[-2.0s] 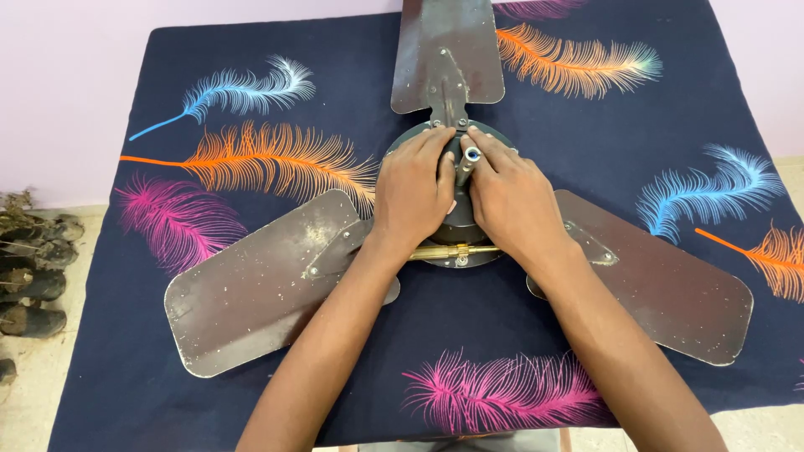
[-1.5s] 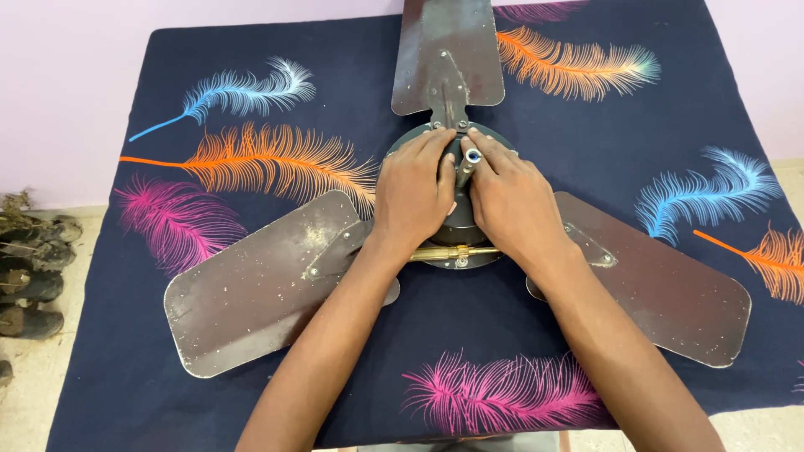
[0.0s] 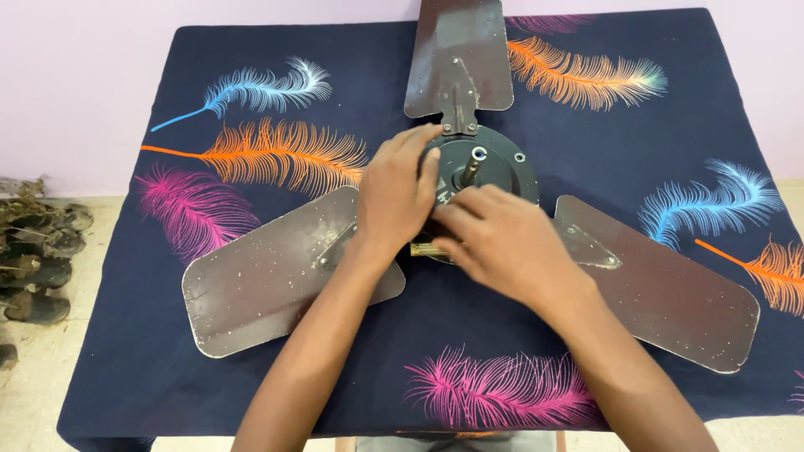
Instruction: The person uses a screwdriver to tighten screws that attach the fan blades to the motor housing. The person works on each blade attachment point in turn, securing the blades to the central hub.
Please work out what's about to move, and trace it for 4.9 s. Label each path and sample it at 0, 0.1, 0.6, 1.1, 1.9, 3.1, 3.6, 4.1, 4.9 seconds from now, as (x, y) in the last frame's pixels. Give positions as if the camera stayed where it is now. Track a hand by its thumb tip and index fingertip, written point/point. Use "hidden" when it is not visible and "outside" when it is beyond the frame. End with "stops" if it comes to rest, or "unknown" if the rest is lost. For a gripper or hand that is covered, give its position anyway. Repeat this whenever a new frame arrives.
brass-coloured screwdriver: (430, 250) (426, 248) (431, 208) (438, 209) (417, 201) (427, 200) (427, 199) (418, 202) (414, 197)
left hand: (433, 152)/(436, 128) (421, 166)/(423, 144) (399, 215)/(404, 199) (399, 225)/(406, 213) (398, 232)/(406, 219) stops
right hand: (438, 247)/(442, 218) (428, 260)/(424, 227) (431, 227)/(437, 191) (442, 207)/(454, 183) (403, 207)/(411, 175) (408, 202)/(416, 168) (407, 201)/(418, 166) (400, 207)/(403, 172) (405, 200)/(402, 169)

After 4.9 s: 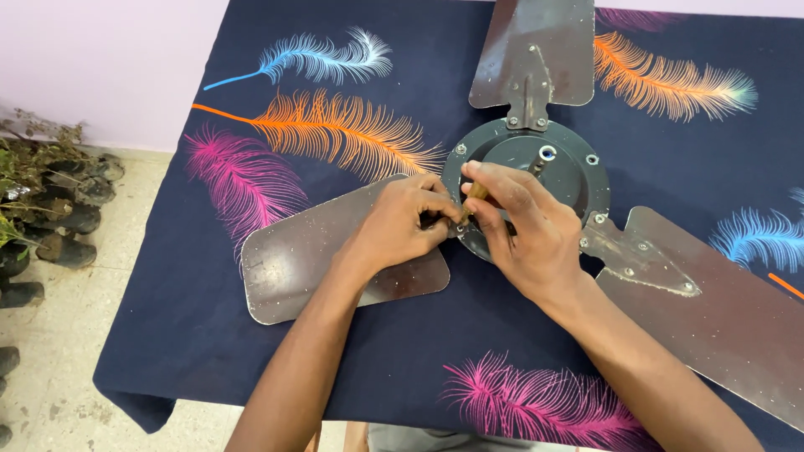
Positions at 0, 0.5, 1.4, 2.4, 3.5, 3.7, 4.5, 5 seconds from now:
brass-coloured screwdriver: (474, 193) (488, 197) (469, 199) (479, 199) (466, 214) (466, 212) (467, 203) (491, 197)
left hand: (444, 227)/(460, 216) (460, 232)/(469, 207) (460, 224)/(464, 211) (458, 228)/(466, 211) (460, 226)/(467, 212) (452, 217)/(462, 207) (450, 223)/(469, 209) (436, 221)/(464, 210)
right hand: (470, 197)/(476, 164) (472, 201)/(489, 173) (466, 202)/(460, 167) (478, 204)/(472, 159) (473, 211)/(463, 183) (475, 211)/(463, 184) (468, 208)/(460, 177) (480, 203)/(485, 161)

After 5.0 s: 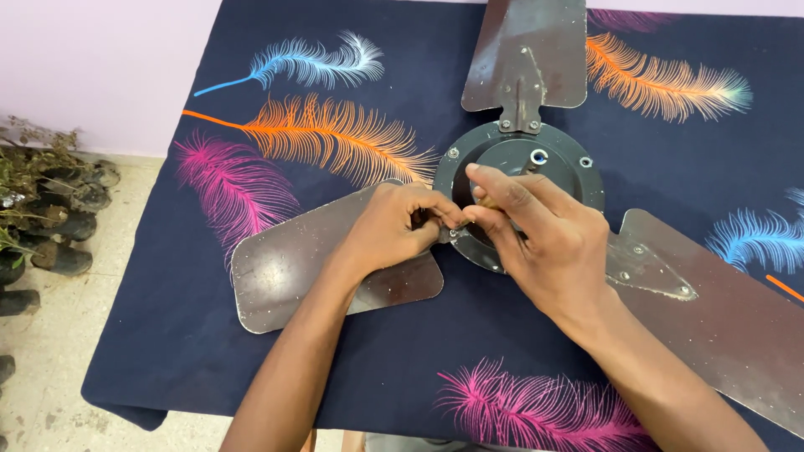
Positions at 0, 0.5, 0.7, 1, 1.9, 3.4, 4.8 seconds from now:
brass-coloured screwdriver: (484, 202) (482, 208) (478, 213) (474, 216) (464, 214) (476, 210) (476, 209)
right hand: (472, 207)/(476, 165) (462, 213)/(475, 170) (455, 220)/(468, 179) (450, 220)/(464, 187) (451, 220)/(452, 184) (460, 208)/(470, 186) (464, 218)/(456, 170)

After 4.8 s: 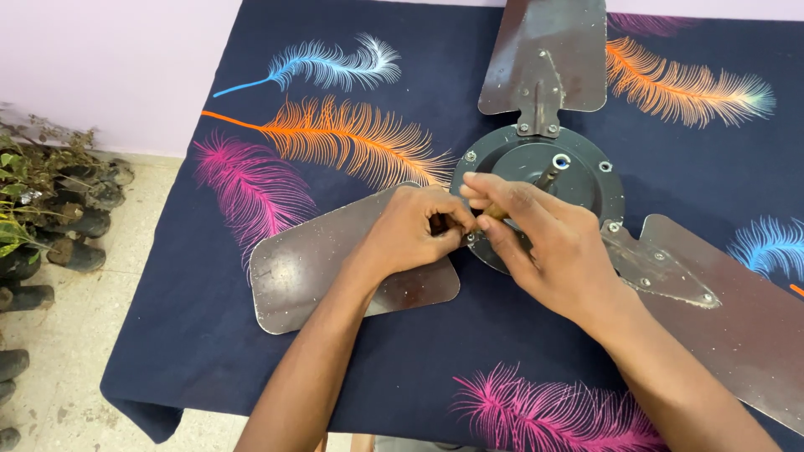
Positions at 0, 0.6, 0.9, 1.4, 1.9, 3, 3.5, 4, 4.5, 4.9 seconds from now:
brass-coloured screwdriver: (494, 211) (489, 224) (520, 272) (538, 276) (525, 263) stops
right hand: (482, 220)/(475, 172) (497, 221)/(473, 184) (529, 241)/(492, 211) (511, 276)/(490, 230) (508, 284)/(484, 241) stops

